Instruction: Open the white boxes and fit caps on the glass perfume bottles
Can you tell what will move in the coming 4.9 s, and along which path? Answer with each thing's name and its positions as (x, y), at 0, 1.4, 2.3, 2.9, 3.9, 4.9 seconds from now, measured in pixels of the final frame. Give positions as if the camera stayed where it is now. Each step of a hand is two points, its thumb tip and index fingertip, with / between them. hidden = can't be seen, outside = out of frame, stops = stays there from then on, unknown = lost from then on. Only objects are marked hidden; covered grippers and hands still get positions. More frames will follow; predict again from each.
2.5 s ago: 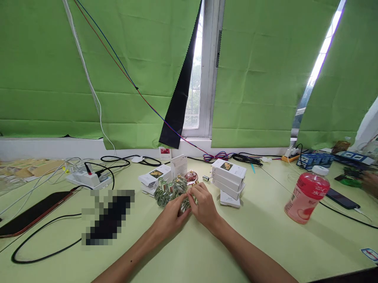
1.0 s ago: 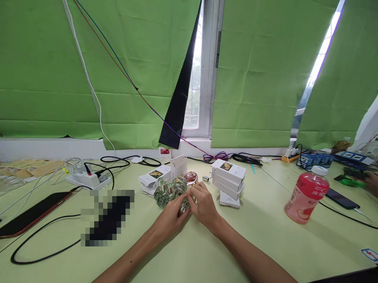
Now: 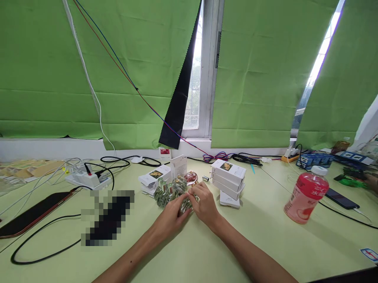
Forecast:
right hand: (189, 192)/(190, 201) (189, 192)/(191, 200) (189, 193)/(187, 198) (189, 194)/(187, 190) (190, 193)/(186, 192) (189, 193)/(186, 194)

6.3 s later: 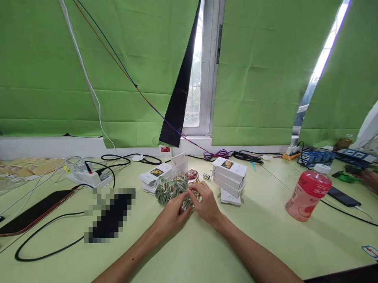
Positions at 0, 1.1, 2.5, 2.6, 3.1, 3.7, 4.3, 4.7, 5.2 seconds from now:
right hand: (191, 191)/(188, 193) (192, 190)/(189, 192) (191, 190)/(191, 198) stops

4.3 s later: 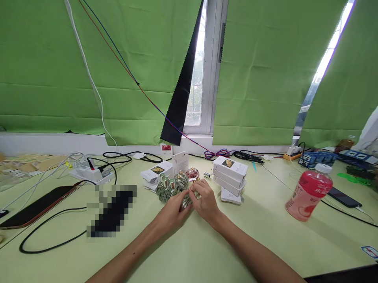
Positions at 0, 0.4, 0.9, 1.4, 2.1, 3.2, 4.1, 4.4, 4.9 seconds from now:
right hand: (191, 189)/(191, 196) (192, 190)/(190, 197) (192, 189)/(192, 197) (192, 189)/(192, 197) (191, 188)/(192, 197) (192, 189)/(190, 194) (192, 190)/(189, 184) stops

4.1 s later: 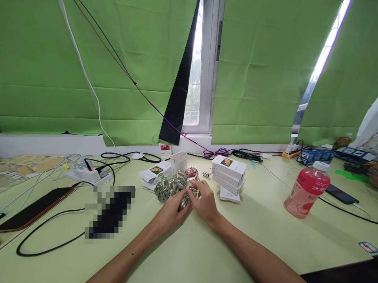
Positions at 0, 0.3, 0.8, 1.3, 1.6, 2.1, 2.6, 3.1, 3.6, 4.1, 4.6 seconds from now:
right hand: (190, 190)/(187, 183) (190, 189)/(188, 183) (190, 189)/(188, 183) (190, 190)/(188, 183) (189, 191)/(188, 184) (189, 191)/(187, 184) (202, 180)/(197, 175) (203, 185)/(199, 178) (199, 182)/(200, 176) (198, 182)/(199, 178) (205, 186)/(198, 180)

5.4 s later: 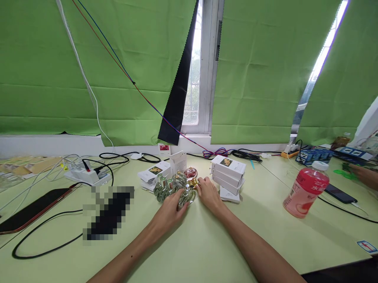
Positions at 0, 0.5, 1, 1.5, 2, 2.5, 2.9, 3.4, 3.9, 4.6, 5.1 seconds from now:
small silver cap: hidden hidden hidden (198, 177) (196, 178) (192, 179) (190, 179) (191, 179) (195, 178) (196, 177) (190, 179)
right hand: (198, 186)/(198, 186) (198, 183)/(198, 184) (201, 184)/(198, 184) (200, 180)/(197, 179) (197, 179)/(195, 177) (195, 181)/(192, 177) (194, 181)/(190, 176) (193, 182)/(190, 177) (199, 176)/(195, 176) (198, 173)/(196, 182) (193, 179)/(191, 179)

